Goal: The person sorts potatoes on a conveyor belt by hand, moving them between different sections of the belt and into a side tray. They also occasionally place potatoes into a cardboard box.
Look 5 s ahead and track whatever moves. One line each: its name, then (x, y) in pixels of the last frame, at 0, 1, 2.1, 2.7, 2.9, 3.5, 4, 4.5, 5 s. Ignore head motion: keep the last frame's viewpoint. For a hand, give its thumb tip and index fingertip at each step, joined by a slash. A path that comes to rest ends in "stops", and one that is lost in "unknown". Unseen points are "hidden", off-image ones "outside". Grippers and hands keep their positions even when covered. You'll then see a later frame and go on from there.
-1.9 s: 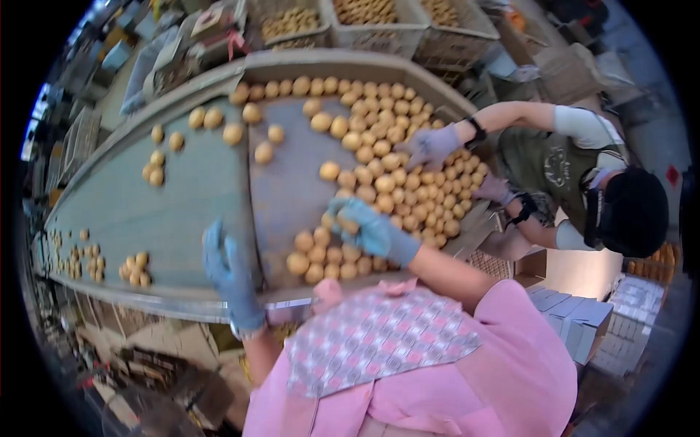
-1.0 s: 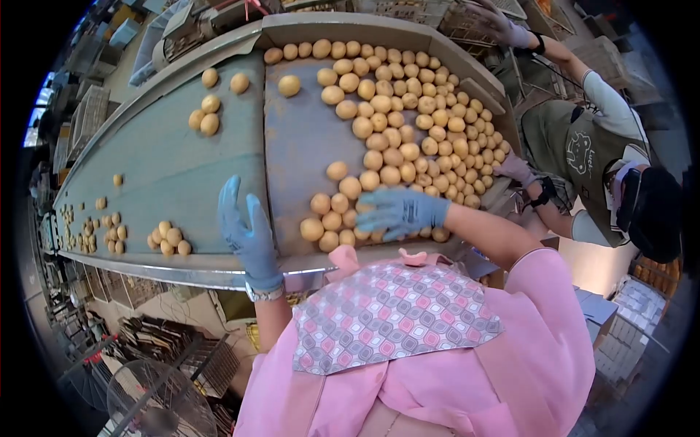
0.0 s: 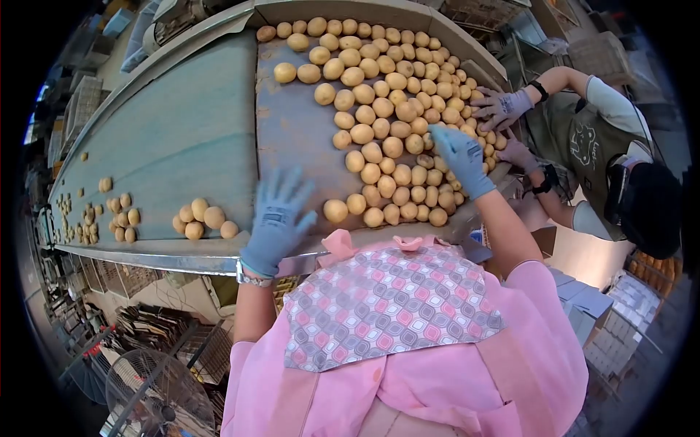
yellow potato: hidden hidden hidden (247, 170) (302, 186) outside hidden hidden hidden
left hand: (304, 213)/(306, 181) (220, 186)/(191, 162) (180, 197)/(153, 174) (164, 218)/(144, 195) (248, 260)/(257, 234) (170, 198)/(153, 172) (162, 200)/(146, 169) (203, 233)/(206, 196) (100, 223)/(76, 209)
right hand: (431, 147)/(425, 128) (360, 230)/(344, 212) (358, 236)/(337, 213) (251, 182)/(242, 156) (299, 166)/(282, 164) outside (302, 264)/(270, 251) (301, 254)/(278, 235) (296, 216)/(276, 178)

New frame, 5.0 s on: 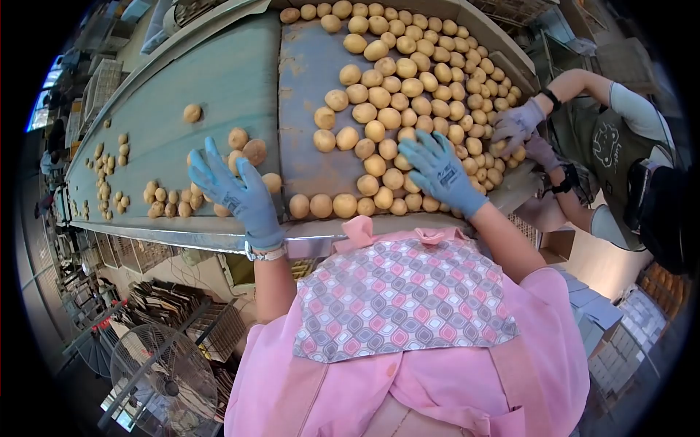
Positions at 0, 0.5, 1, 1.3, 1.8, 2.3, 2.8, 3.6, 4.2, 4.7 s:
yellow potato: hidden hidden hidden hidden hidden (303, 49) (260, 139) (255, 34) outside hidden
brown blemished potato: (255, 151) (255, 151) (255, 151) (255, 151) (246, 162) (238, 172) (189, 203) (128, 219) (111, 225) (90, 217)
left hand: (242, 158)/(210, 142) (224, 163)/(189, 151) (203, 167)/(174, 157) (194, 170)/(170, 157) (287, 181)/(294, 163) (256, 181)/(249, 149) (212, 190)/(212, 161) (150, 201)/(141, 181) (125, 205)/(121, 193) (92, 220)/(98, 191)
right hand: (413, 175)/(404, 147) (386, 143)/(378, 118) (383, 112)/(377, 91) (337, 119)/(327, 105) (355, 92)/(349, 82) (295, 65)/(302, 44) (251, 146)/(264, 145) (250, 188)/(254, 173) outside (164, 166)/(152, 149)

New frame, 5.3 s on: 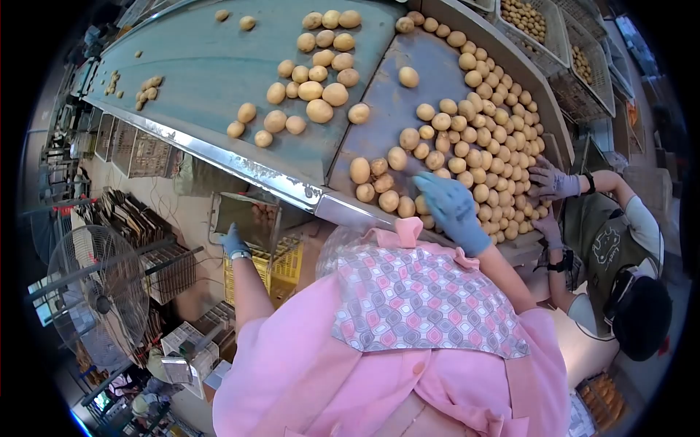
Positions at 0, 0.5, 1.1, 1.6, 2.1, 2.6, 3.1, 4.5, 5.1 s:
brown blemished potato: hidden hidden (390, 148) (383, 155) (207, 209) hidden hidden hidden hidden
brownish potato: hidden hidden (383, 169) (382, 174) (200, 223) hidden hidden hidden hidden
brownish potato: hidden hidden hidden (448, 155) (189, 221) hidden hidden hidden hidden
left hand: (228, 218)/(217, 219) (307, 141)/(298, 114) (380, 134)/(409, 131) (375, 139)/(406, 135) (186, 220)/(189, 209) (203, 226)/(206, 222) (388, 138)/(402, 105) (356, 206)/(347, 208) (358, 204)/(343, 210)
right hand: (429, 195)/(421, 177) (381, 188)/(376, 157) (448, 153)/(451, 146) (457, 161)/(463, 143) (464, 148)/(468, 141) (455, 162)/(443, 147) (444, 158)/(434, 138) (476, 253)/(478, 247) (418, 359)/(419, 359)

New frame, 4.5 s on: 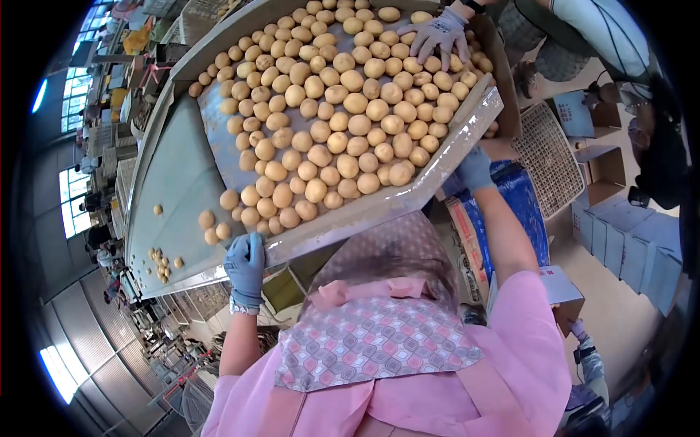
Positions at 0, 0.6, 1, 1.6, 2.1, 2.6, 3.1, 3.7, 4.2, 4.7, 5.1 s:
cardboard box of potatoes: hidden (511, 244) (468, 244) (468, 244) (468, 244) (468, 244) (468, 244) hidden hidden hidden hidden
round tan potato: hidden hidden hidden hidden hidden (245, 148) (242, 185) (201, 216) (202, 216) (194, 224) (194, 222)
small brown potato: hidden hidden hidden hidden hidden (290, 85) (255, 208) (218, 219) (218, 217) (209, 219) (209, 216)
scarred yellow potato: hidden hidden hidden hidden hidden hidden (336, 132) (209, 198) (208, 198) (197, 203) (196, 200)
yellow potato: hidden hidden hidden hidden hidden hidden hidden hidden hidden (234, 122) (207, 191)
left hand: (255, 237)/(256, 242) (254, 235)/(254, 246) (253, 239)/(251, 243) (246, 202)/(245, 194) (274, 134)/(275, 116) (225, 143)/(262, 124) (230, 178)/(259, 157) (190, 214)/(197, 181) (191, 212)/(198, 179) (185, 224)/(189, 191) (183, 221)/(191, 185)
right hand: (463, 155)/(461, 149) (521, 292)/(523, 291) (439, 178)/(433, 163) (424, 160)/(425, 141) (377, 83)/(370, 64) (291, 79)/(292, 53) (339, 151)/(335, 120) (326, 95)/(318, 84) (304, 117)/(296, 95) (241, 130)/(227, 119) (243, 123)/(236, 116)

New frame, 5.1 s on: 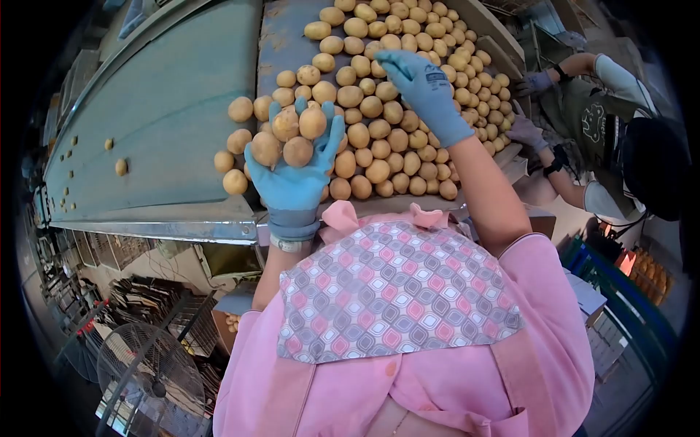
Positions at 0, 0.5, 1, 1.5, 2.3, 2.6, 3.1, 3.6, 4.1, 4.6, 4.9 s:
round tan potato: (266, 149) (179, 216) (215, 279) hidden hidden hidden hidden hidden hidden hidden hidden
small brown potato: (297, 152) (202, 211) (218, 268) hidden hidden hidden hidden hidden hidden hidden hidden
scarred yellow potato: (285, 125) (177, 189) (210, 267) hidden hidden hidden hidden hidden hidden hidden hidden
yellow potato: (313, 122) (195, 180) (213, 258) hidden hidden hidden hidden hidden hidden hidden hidden
yellow potato: hidden hidden hidden (310, 58) outside hidden hidden hidden hidden hidden hidden
yellow potato: hidden hidden hidden hidden hidden hidden hidden hidden hidden (276, 8) outside
left hand: (249, 141)/(284, 103) (169, 221)/(172, 176) (207, 278)/(206, 264) (160, 263)/(158, 257) (277, 146)/(267, 118) (301, 157)/(296, 141) (257, 141)/(246, 110) (217, 146)/(192, 118) (194, 161)/(161, 137) (184, 164)/(160, 138) (172, 172)/(150, 145)
right hand: (374, 79)/(364, 65) (374, 84)/(369, 67) (342, 126)/(342, 112) (318, 82)/(311, 72) outside (327, 81)/(314, 77) (380, 102)/(371, 82) (302, 184)/(276, 163) (270, 32)/(262, 15) (273, 33)/(264, 25) outside

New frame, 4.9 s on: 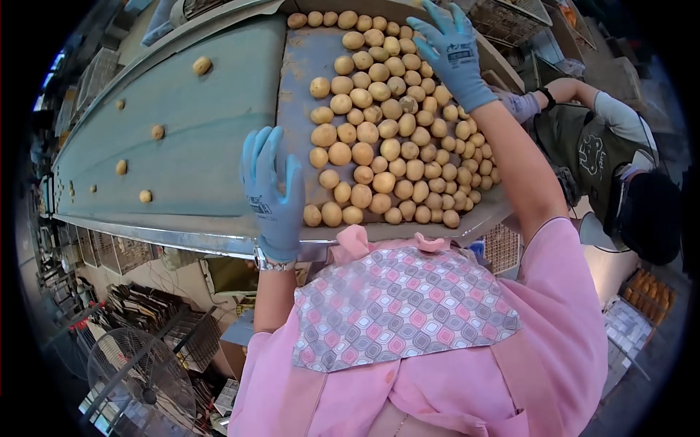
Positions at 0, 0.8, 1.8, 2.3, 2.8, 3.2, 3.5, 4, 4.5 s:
yellow potato: hidden hidden hidden hidden hidden (350, 56) (352, 74) hidden hidden
yellow potato: hidden hidden hidden hidden hidden hidden hidden (384, 143) (391, 39)
left hand: (292, 159)/(279, 132) (265, 158)/(262, 136) (296, 193)/(298, 171) (244, 157)/(237, 131) (255, 169)/(254, 154) (249, 158)/(242, 137) (232, 156)/(229, 136) (239, 156)/(240, 137) (234, 158)/(235, 139)
right hand: (401, 59)/(393, 49) (345, 44)/(336, 31) (340, 117)/(326, 116) (330, 206)/(309, 205) (356, 150)/(343, 135) (350, 79)/(348, 76) (341, 89)/(349, 84) (386, 148)/(382, 138) (395, 66)/(399, 51)

